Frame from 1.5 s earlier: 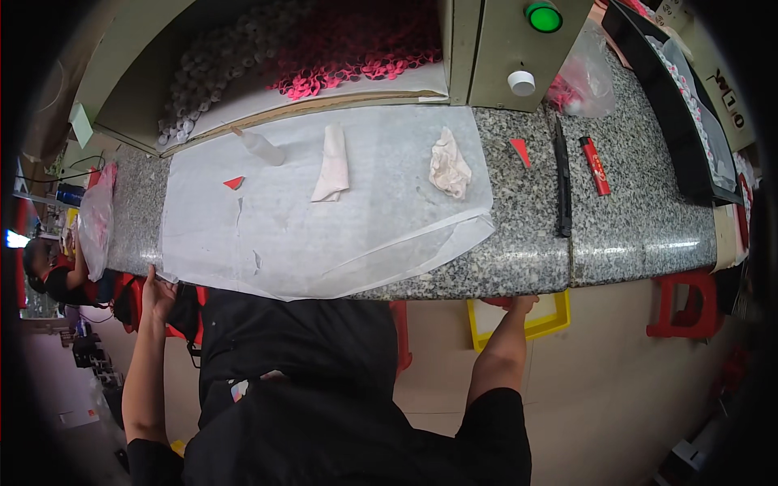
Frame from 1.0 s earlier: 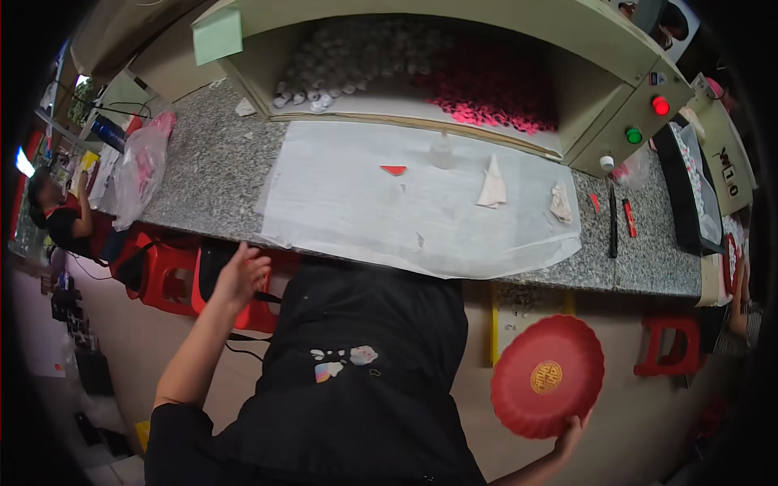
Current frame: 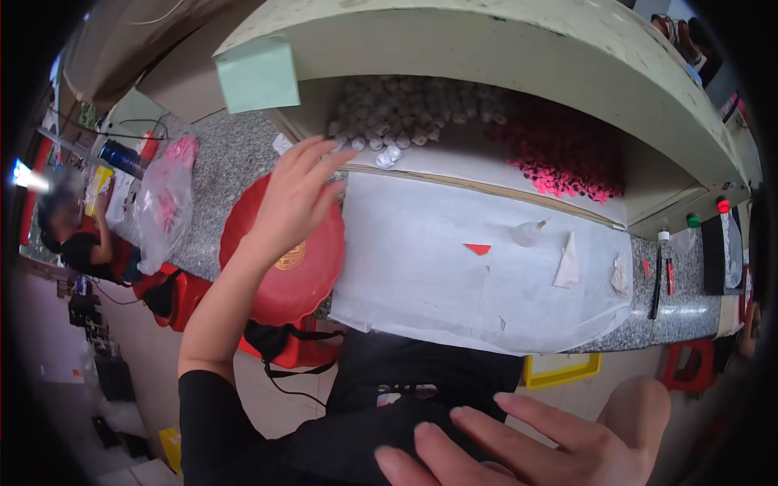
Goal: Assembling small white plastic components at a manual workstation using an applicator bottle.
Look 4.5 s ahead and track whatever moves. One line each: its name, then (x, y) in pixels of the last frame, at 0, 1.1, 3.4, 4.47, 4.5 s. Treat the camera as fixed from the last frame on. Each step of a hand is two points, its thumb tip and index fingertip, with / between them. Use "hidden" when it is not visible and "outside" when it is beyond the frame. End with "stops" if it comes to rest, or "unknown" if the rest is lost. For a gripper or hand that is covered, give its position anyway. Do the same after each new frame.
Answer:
pile of white plastic components: (401, 112) (401, 112) (436, 174) (426, 166) (426, 166)
left hand: (333, 181)/(348, 152) (516, 162)/(519, 137) (395, 77)/(388, 63) (387, 204)/(392, 163) (391, 195)/(397, 158)
right hand: outside/(397, 461) (556, 117)/(559, 107) (415, 47)/(416, 34) (530, 146)/(529, 132) (543, 166)/(541, 150)

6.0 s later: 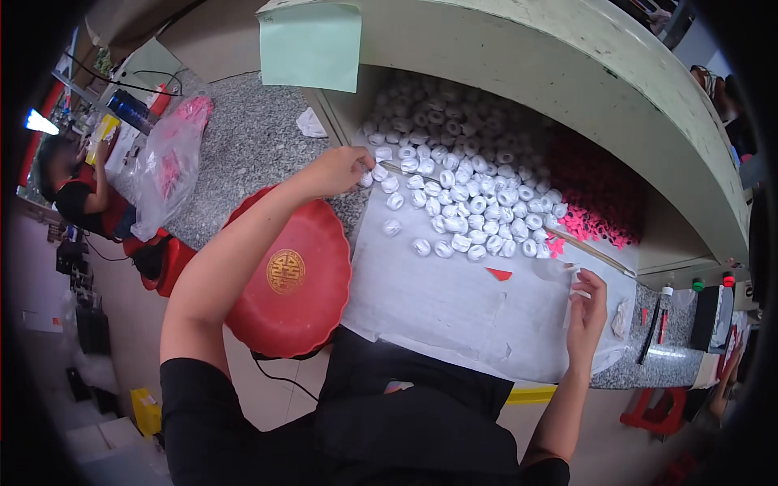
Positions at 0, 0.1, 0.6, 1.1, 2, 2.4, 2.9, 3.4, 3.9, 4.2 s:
red scalloped plastic tray: (284, 272) (284, 272) (267, 274) (275, 252) (299, 243) stops
translucent applicator bottle: (551, 270) (551, 270) (551, 270) (551, 270) (551, 270) (551, 270) (548, 266) (562, 299) (574, 320) (593, 322)
left hand: (356, 180)/(363, 171) (362, 187)/(368, 177) (216, 284)/(201, 257) (220, 225)/(212, 198) (444, 220)/(425, 182) (550, 221)/(560, 218) (448, 206)/(437, 172) (518, 274)/(530, 263) (511, 300)/(526, 285) (497, 278)/(514, 262)
right hand: (580, 294)/(582, 274) (579, 285)/(578, 264) (552, 260)/(541, 237) (563, 250)/(563, 236) (543, 201)/(533, 184) (543, 287)/(563, 254) (532, 273)/(542, 258) (554, 303)/(562, 285) (573, 337)/(585, 312) (600, 338)/(601, 315)

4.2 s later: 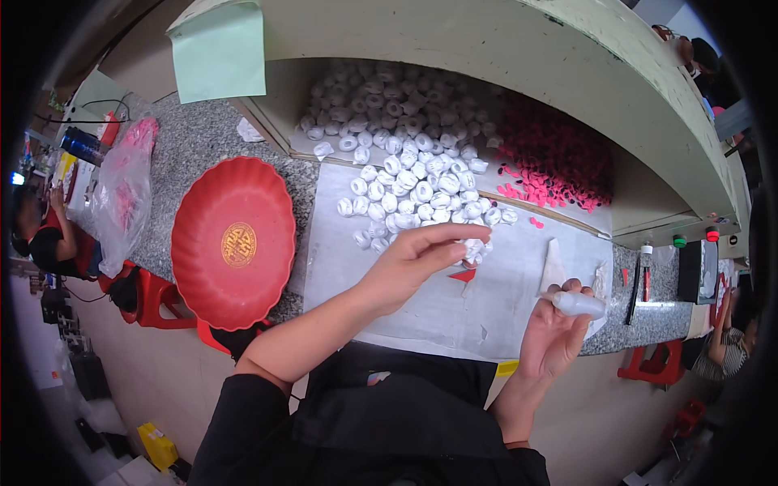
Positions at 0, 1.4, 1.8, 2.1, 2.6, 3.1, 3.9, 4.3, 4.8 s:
translucent applicator bottle: (576, 304) (512, 365) (513, 363) (512, 365) (509, 365) (509, 363) (544, 231) (537, 303) (488, 305)
white plastic cat-head component: (474, 250) (450, 299) (452, 302) (454, 304) (450, 306) (452, 305) (420, 272) (433, 280) (437, 297)
small pink plastic insert: (536, 222) (536, 222) (536, 222) (536, 222) (536, 222) (536, 222) (513, 262) (495, 291) (441, 304)
left hand: (466, 265)/(483, 245) (447, 319)/(448, 282) (447, 322)/(449, 286) (451, 325)/(450, 287) (452, 329)/(454, 293) (453, 327)/(455, 296) (422, 293)/(412, 257) (433, 299)/(427, 267) (435, 315)/(434, 289)
right hand: (586, 318)/(585, 292) (480, 393)/(538, 369) (482, 390)/(542, 367) (480, 394)/(539, 370) (479, 390)/(538, 369) (485, 394)/(535, 363) (540, 230)/(545, 222) (504, 293)/(515, 286) (451, 310)/(463, 303)

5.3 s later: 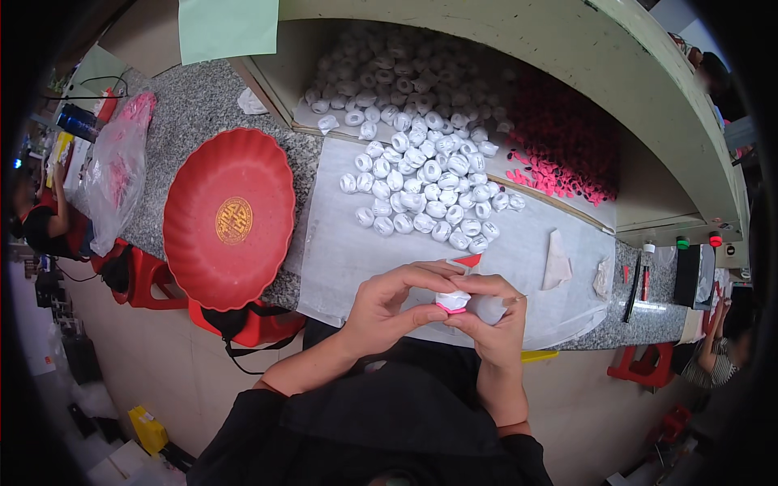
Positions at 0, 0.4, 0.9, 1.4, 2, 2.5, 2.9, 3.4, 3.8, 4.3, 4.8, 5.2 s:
translucent applicator bottle: (490, 307) (495, 316) (471, 308) (519, 308) (555, 306) (521, 352) (535, 325) (559, 332) (520, 368) stops
white plastic cat-head component: (452, 300) (454, 314) (433, 300) (233, 229) (221, 261) stops
white plastic cat-head component: hidden hidden (478, 245) (478, 245) (486, 247) (449, 269) (451, 275) (453, 281) (454, 286) (452, 286) (456, 289) (455, 293)
small pink plastic insert: (452, 310) (450, 320) (427, 309) hidden hidden hidden hidden hidden hidden hidden hidden hidden
left hand: (442, 318)/(447, 290) (444, 324)/(448, 309) (421, 309)/(423, 296) (315, 220)/(305, 183) (476, 259)/(484, 251) (443, 287)/(444, 249) (440, 290)/(444, 255) (445, 297)/(450, 266) (445, 304)/(449, 267) (445, 301)/(450, 265) (449, 307)/(454, 271) (451, 314)/(457, 276)
right hand: (442, 322)/(459, 286) (446, 329)/(458, 304) (433, 318)/(441, 285) (494, 316)/(510, 276) (553, 322)/(562, 295) (495, 373)/(543, 348) (521, 351)/(551, 320) (558, 354)/(573, 323) (485, 395)/(541, 360) (473, 401)/(531, 368) stops

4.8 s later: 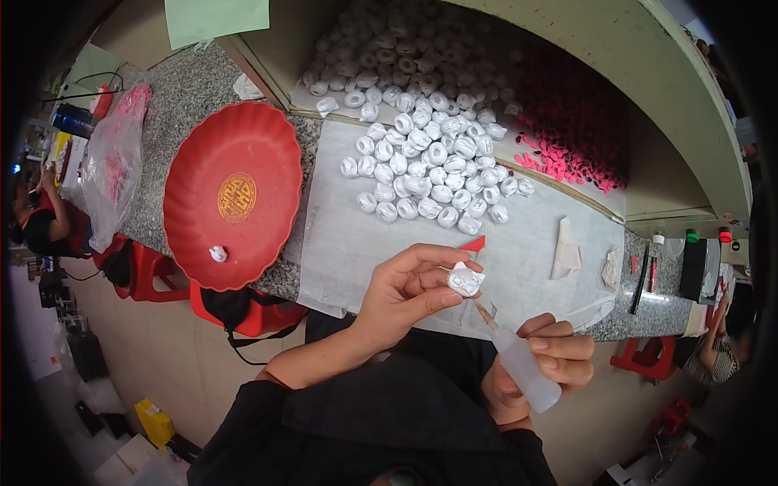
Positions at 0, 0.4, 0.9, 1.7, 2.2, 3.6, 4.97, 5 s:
translucent applicator bottle: (525, 369) (527, 367) (528, 365) (537, 172) (501, 273) (499, 303) (496, 313) (497, 313)
white plastic cat-head component: (464, 279) (463, 284) (464, 281) (411, 234) (463, 270) (460, 291) (455, 301) (454, 301)
small pink plastic insert: hidden hidden hidden (522, 162) (472, 244) (459, 304) hidden hidden
left hand: (457, 299)/(462, 260) (458, 306)/(465, 266) (460, 303)/(469, 267) (413, 259)/(406, 217) (459, 292)/(465, 257) (448, 308)/(456, 283) (446, 317)/(445, 296) (446, 317)/(445, 297)
right hand: (484, 398)/(543, 366) (483, 396)/(543, 362) (485, 392)/(544, 359) (530, 173)/(535, 164) (472, 264)/(475, 241) (453, 313)/(470, 276) (450, 316)/(458, 287) (450, 317)/(458, 288)

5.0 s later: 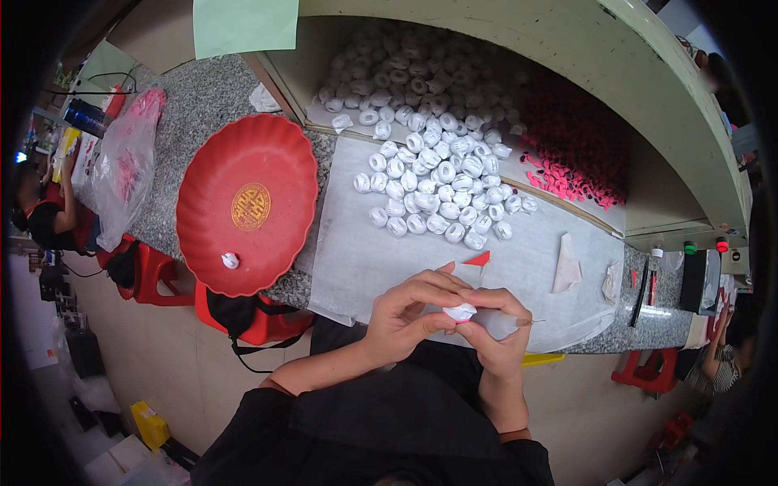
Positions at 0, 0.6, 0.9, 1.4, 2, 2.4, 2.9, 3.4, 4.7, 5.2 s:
translucent applicator bottle: (500, 323) (462, 322) (546, 314) (561, 317) (554, 326) (520, 363) (511, 368) hidden (516, 361) (563, 196)
white plastic cat-head component: (459, 312) (375, 277) (332, 247) (274, 203) stops
white plastic cat-head component: (475, 239) (475, 239) (475, 239) (465, 250) (449, 266) (447, 283) (453, 287) (453, 290) (454, 289) (409, 254)
left hand: (452, 325)/(452, 307) (375, 297)/(368, 280) (362, 220)/(362, 195) (497, 254)/(501, 249) (444, 285)/(433, 260) (443, 306)/(440, 267) (449, 309)/(445, 270) (450, 312)/(447, 274) (452, 310)/(457, 278) (414, 277)/(406, 240)
right hand: (455, 326)/(464, 299) (432, 328)/(448, 278) (507, 314)/(538, 265) (554, 324)/(566, 295) (548, 349)/(567, 315) (484, 390)/(545, 356) (475, 397)/(533, 365) unknown

